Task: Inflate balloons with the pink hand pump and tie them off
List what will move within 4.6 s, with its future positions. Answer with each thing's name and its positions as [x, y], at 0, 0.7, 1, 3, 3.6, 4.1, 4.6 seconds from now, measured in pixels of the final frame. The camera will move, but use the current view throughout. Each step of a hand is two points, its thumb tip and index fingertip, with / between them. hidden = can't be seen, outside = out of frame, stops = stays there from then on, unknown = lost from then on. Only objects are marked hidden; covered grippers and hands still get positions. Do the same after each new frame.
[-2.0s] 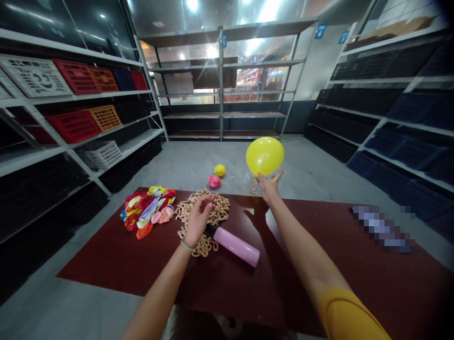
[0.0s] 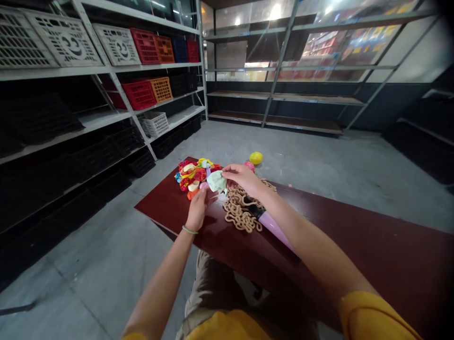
pale green balloon: [216, 180] [263, 190] [269, 196] [231, 198] [229, 192] [232, 193] [238, 187]
pink hand pump: [273, 227] [273, 227] [273, 227] hidden [295, 242] [292, 242] [271, 224]
left hand: [206, 188]/[212, 186] [269, 203]/[267, 199] [272, 210]/[272, 209] [235, 194]/[239, 192] [232, 187]/[237, 186] [240, 189]/[244, 191] [248, 183]/[251, 190]
right hand: [221, 174]/[220, 176] [273, 187]/[276, 189] [278, 195]/[272, 182] unknown

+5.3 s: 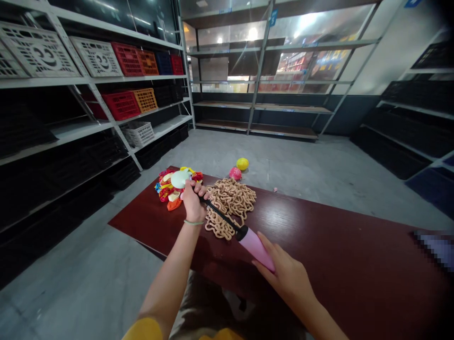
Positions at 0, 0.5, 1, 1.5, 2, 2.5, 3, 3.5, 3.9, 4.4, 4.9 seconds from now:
pale green balloon: [180, 178] [207, 174] [189, 170] [200, 172] [210, 176] [187, 172] [206, 182] [189, 183] [200, 182] [189, 183] [197, 184]
pink hand pump: [250, 242] [243, 235] [251, 243] [246, 235] [247, 229] [254, 246] [241, 233] [256, 256] [240, 240] [259, 257] [247, 251]
left hand: [189, 178]/[194, 185] [220, 189]/[225, 199] [201, 177]/[205, 186] [209, 181]/[212, 190] [220, 189]/[224, 197] [199, 180]/[202, 188] [217, 195]/[221, 203] [202, 187]/[206, 195] [215, 195]/[219, 205] [202, 186]/[206, 195] [212, 194]/[215, 202]
right hand: [258, 259]/[257, 233] [246, 252]/[248, 225] [259, 263]/[257, 237] [255, 255]/[254, 232] [254, 247]/[255, 227] [264, 268]/[264, 241] [246, 248]/[247, 230] [266, 278]/[264, 253] [245, 254]/[244, 238] [270, 280]/[269, 255] [255, 270]/[255, 246]

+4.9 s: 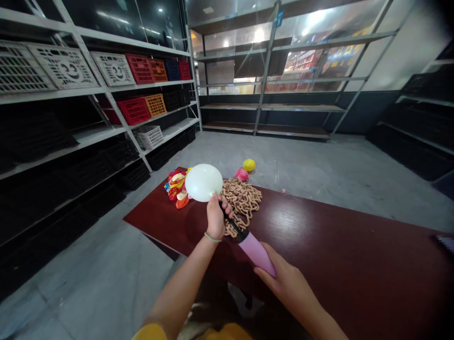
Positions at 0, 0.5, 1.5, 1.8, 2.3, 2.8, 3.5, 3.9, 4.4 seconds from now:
pale green balloon: [204, 182] [191, 173] [193, 177] [205, 182] [195, 177] [198, 173] [198, 176] [194, 175] [203, 178]
pink hand pump: [251, 246] [258, 245] [247, 238] [248, 242] [252, 246] [262, 251] [245, 237] [272, 258] [245, 236]
left hand: [217, 192]/[221, 200] [214, 184]/[218, 192] [218, 191]/[222, 200] [216, 191]/[221, 201] [210, 187]/[214, 195] [215, 184]/[219, 193] [221, 191]/[225, 201] [213, 182]/[217, 190] [222, 191]/[226, 200]
right hand: [260, 266]/[260, 244] [267, 261]/[266, 241] [253, 254]/[253, 238] [257, 261]/[255, 241] [261, 263]/[261, 243] [273, 274]/[271, 250] [253, 253]/[251, 235] [286, 282]/[284, 256] [251, 249]/[250, 232]

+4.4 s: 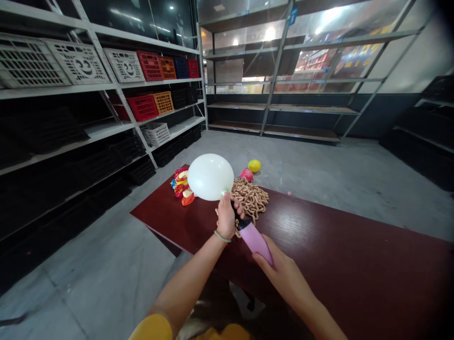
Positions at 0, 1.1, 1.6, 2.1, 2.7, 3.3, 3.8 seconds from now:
pale green balloon: [211, 177] [217, 171] [207, 167] [204, 173] [205, 175] [206, 174] [206, 179]
pink hand pump: [252, 237] [260, 239] [282, 264] [263, 248] [253, 236] [268, 255] [252, 238]
right hand: [257, 251]/[256, 233] [266, 258]/[266, 237] [293, 290]/[291, 264] [271, 270]/[270, 246] [259, 252]/[261, 234] [276, 277]/[276, 253] [260, 255]/[261, 235]

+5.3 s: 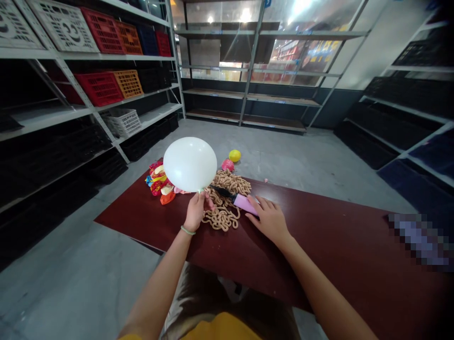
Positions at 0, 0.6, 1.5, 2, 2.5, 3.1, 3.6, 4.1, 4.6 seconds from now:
pale green balloon: [190, 164] [311, 170] [335, 244] [323, 272] [308, 308] [318, 264] [307, 217] [210, 172] [204, 172]
pink hand pump: [240, 201] [250, 211] stops
left hand: [205, 191]/[208, 198] [269, 208]/[259, 219] [280, 223]/[267, 232] [262, 215]/[264, 194] [250, 227]/[247, 228] [253, 219]/[256, 216] [248, 226]/[244, 232] [205, 195]/[203, 199] [196, 197]/[196, 200]
right hand: [249, 212]/[249, 197] [279, 207]/[253, 193] unknown

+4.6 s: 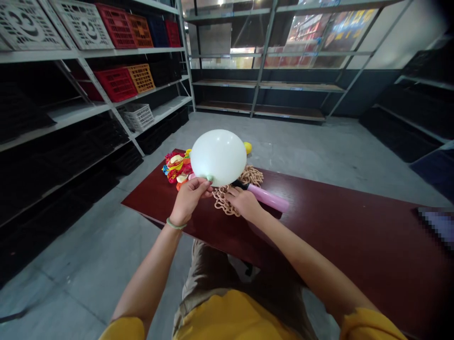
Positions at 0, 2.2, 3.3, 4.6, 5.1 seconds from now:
pale green balloon: [219, 158] [295, 230] [279, 164] [267, 186] [269, 186]
tan rubber band: hidden hidden [269, 177] [265, 184] [265, 187]
left hand: [211, 181]/[210, 185] [254, 187]/[250, 193] [256, 176]/[254, 180] [259, 192]/[264, 187] [262, 191]/[258, 197]

